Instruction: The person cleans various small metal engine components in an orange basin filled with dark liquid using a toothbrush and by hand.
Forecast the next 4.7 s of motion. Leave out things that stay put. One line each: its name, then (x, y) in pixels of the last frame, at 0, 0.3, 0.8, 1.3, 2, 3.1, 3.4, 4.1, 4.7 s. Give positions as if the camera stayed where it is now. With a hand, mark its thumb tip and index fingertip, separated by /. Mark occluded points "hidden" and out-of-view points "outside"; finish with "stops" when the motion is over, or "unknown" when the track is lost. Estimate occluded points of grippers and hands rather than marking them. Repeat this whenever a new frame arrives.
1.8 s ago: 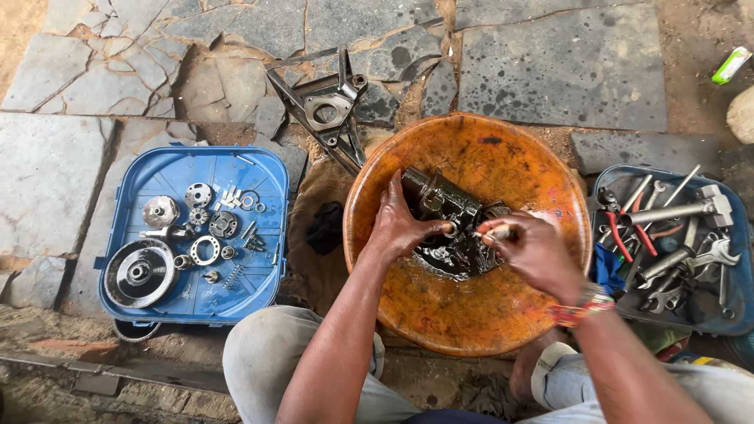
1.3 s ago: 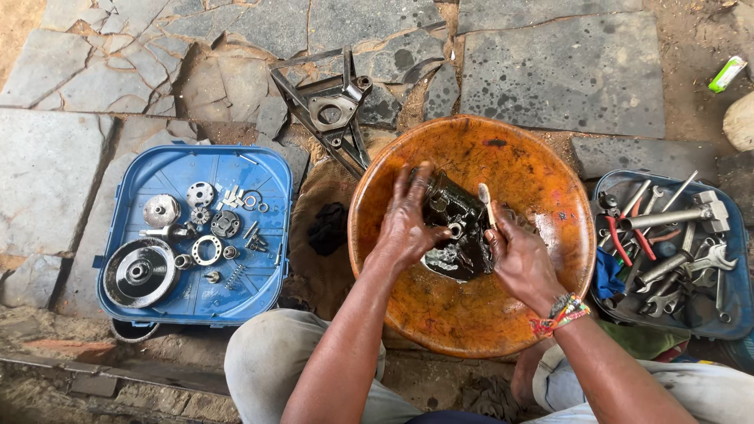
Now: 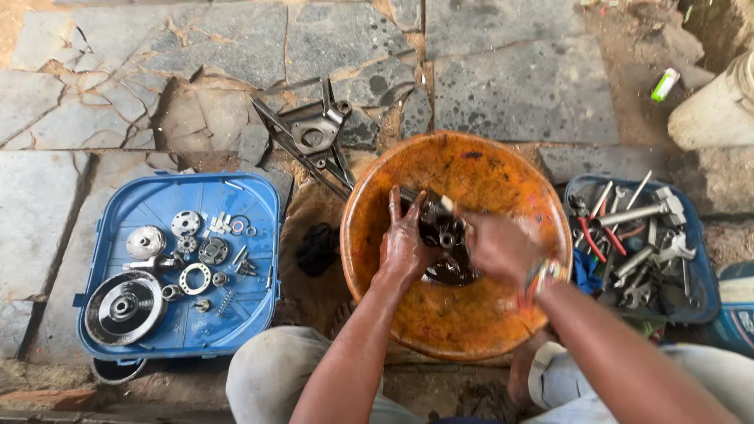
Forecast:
cream-colored toothbrush: (459, 216) (460, 215) (449, 222) (451, 223) (442, 227) (439, 229) (440, 244) (463, 220) (447, 218)
left hand: (443, 257)/(423, 190) (443, 256)/(420, 188) (399, 241)/(422, 193) (436, 259)/(409, 203) (439, 255)/(409, 199) (441, 252)/(407, 190) (435, 259)/(407, 190) (441, 258)/(418, 193) (441, 253)/(419, 189)
right hand: (472, 237)/(454, 207) (467, 229)/(447, 201) (463, 257)/(443, 216) (450, 230)/(442, 202) (450, 243)/(437, 214) (444, 253)/(431, 219) (459, 262)/(438, 240) (466, 218)/(462, 219) (449, 212)/(466, 200)

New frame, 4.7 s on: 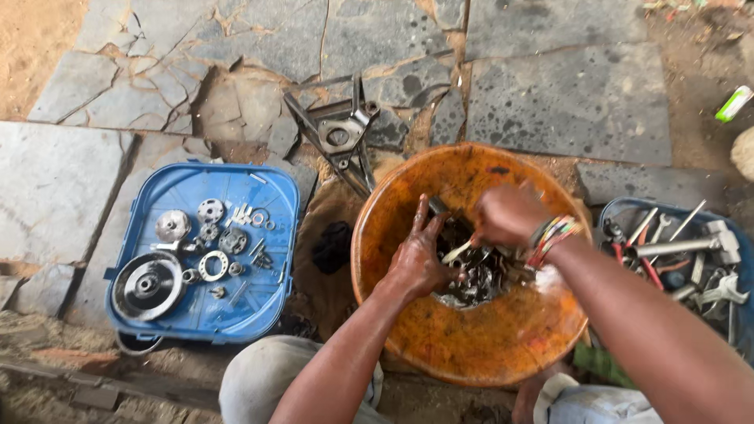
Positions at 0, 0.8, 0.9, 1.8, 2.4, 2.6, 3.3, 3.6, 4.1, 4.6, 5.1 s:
dark metal cylindrical engine housing: (456, 233) (454, 236) (456, 232) (467, 235) (469, 236) (473, 234) (480, 241) (477, 235) (480, 244) (477, 245) (480, 235)
cream-colored toothbrush: (474, 241) (479, 233) (470, 243) (479, 269) (483, 298) (472, 259) (485, 280) (462, 258) (463, 273) (472, 292) (467, 262)
left hand: (461, 281)/(445, 210) (465, 282)/(442, 210) (463, 282)/(444, 208) (425, 259)/(455, 207) (455, 274)/(458, 202) (455, 274)/(458, 207) (462, 277)/(457, 205) (453, 265)/(457, 201) (461, 256)/(461, 203) (455, 269)/(459, 204) (453, 270)/(457, 200)
right hand: (475, 236)/(496, 225) (483, 230)/(506, 227) (483, 231)/(499, 227) (495, 273)/(501, 282) (501, 321)/(481, 293) (496, 278)/(480, 256) (498, 303)/(481, 276) (475, 279)/(453, 246) (479, 299)/(456, 259) (483, 316)/(463, 272) (473, 288)/(461, 247)

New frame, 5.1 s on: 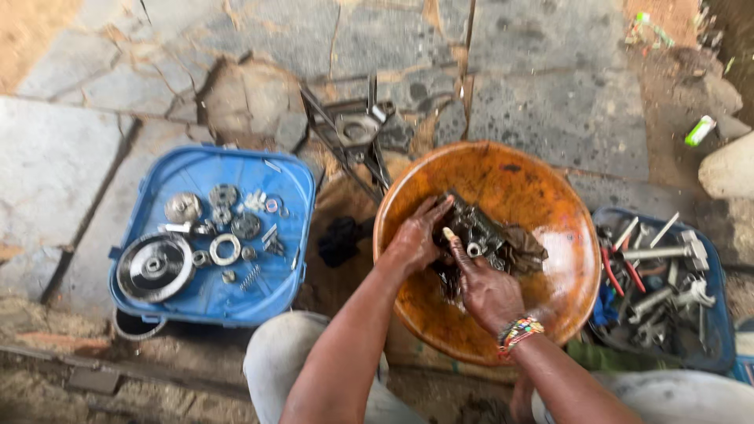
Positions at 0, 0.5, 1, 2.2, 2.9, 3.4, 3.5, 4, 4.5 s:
dark metal cylindrical engine housing: (469, 228) (467, 228) (467, 229) (460, 228) (454, 230) (448, 224) (452, 224) (442, 229) (442, 245)
cream-colored toothbrush: (458, 251) (458, 252) (475, 267) (477, 250) (476, 241) (466, 232) (471, 231) (455, 233) (453, 234)
left hand: (445, 260)/(449, 197) (447, 263)/(444, 197) (450, 262)/(448, 200) (473, 264)/(446, 201) (460, 270)/(442, 210) (468, 246)/(441, 203) (469, 245)/(444, 206) (459, 237)/(433, 209) (455, 229)/(434, 216)
right hand: (463, 275)/(453, 237) (468, 276)/(450, 241) (486, 286)/(470, 261) (486, 274)/(475, 248) (475, 244)/(474, 242) (468, 237)/(459, 221) (466, 233)/(455, 216) (461, 246)/(450, 233) (461, 241)/(451, 235)

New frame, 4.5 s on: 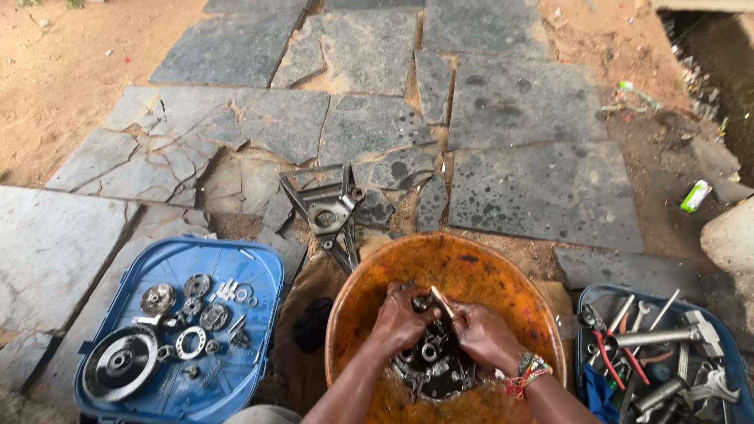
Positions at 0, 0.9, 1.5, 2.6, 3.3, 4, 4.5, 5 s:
dark metal cylindrical engine housing: (429, 329) (436, 319) (433, 317) (419, 315) (421, 312) (411, 333) (417, 333) (405, 336)
cream-colored toothbrush: (449, 310) (438, 329) (445, 324) (459, 368) (449, 331) (475, 312) (464, 353) (445, 321)
left hand: (441, 312)/(423, 293) (427, 284)/(418, 279) (433, 295)/(426, 290) (407, 312)/(402, 274) (445, 330)/(400, 283) (401, 342)/(392, 291) (401, 343)/(397, 287) (395, 341)/(395, 291)
right hand: (456, 319)/(447, 310) (452, 366)/(443, 328) (458, 346)/(457, 338) (448, 349)/(445, 344) (442, 329)/(439, 326) (480, 332)/(481, 327) (465, 349)/(449, 326) (452, 338)/(431, 316)

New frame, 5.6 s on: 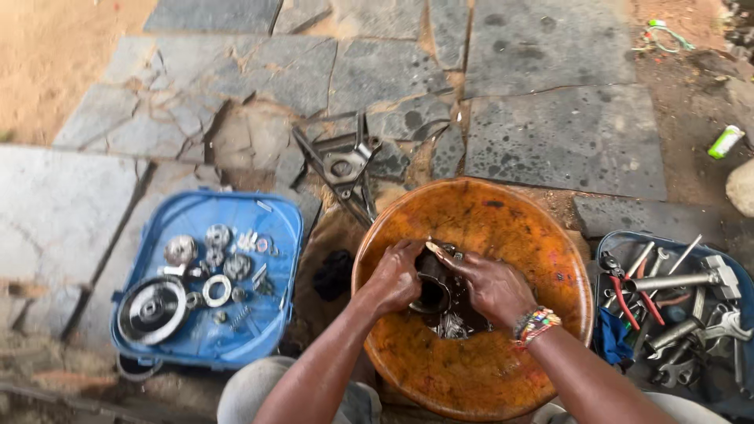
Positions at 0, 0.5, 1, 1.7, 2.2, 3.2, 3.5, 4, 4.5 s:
cream-colored toothbrush: (449, 260) (456, 266) (458, 275) (463, 263) (473, 266) (489, 290) (459, 277) (456, 275) (452, 282)
right hand: (487, 283)/(447, 258) (480, 282)/(444, 256) (471, 291)/(465, 283) (489, 281)/(458, 255) (498, 279)/(470, 253) (511, 303)/(489, 285) (480, 305)/(461, 277) (472, 301)/(455, 264) (463, 294)/(458, 274)

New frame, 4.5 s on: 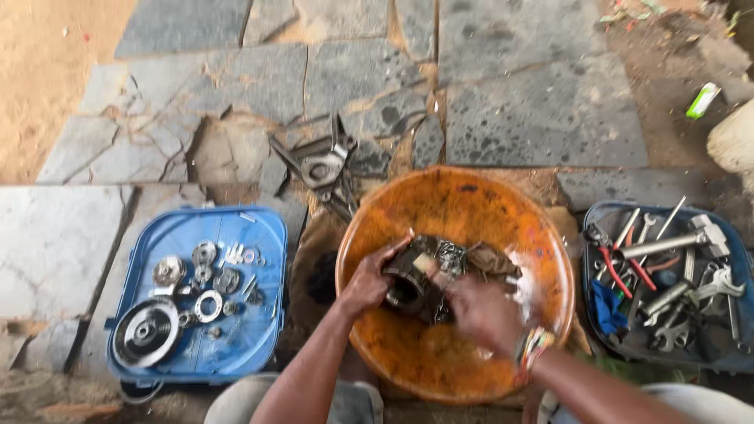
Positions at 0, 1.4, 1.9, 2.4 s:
dark metal cylindrical engine housing: (413, 278) (410, 279) (428, 258) (425, 255)
cream-colored toothbrush: (438, 276) (462, 267) (464, 287) (455, 275)
left hand: (387, 279)/(410, 235) (390, 282)/(403, 240) (443, 291)/(408, 243) (436, 279)/(411, 243)
right hand: (450, 286)/(443, 266) (473, 285)/(456, 260) (478, 302)/(450, 267) (467, 323)/(454, 273)

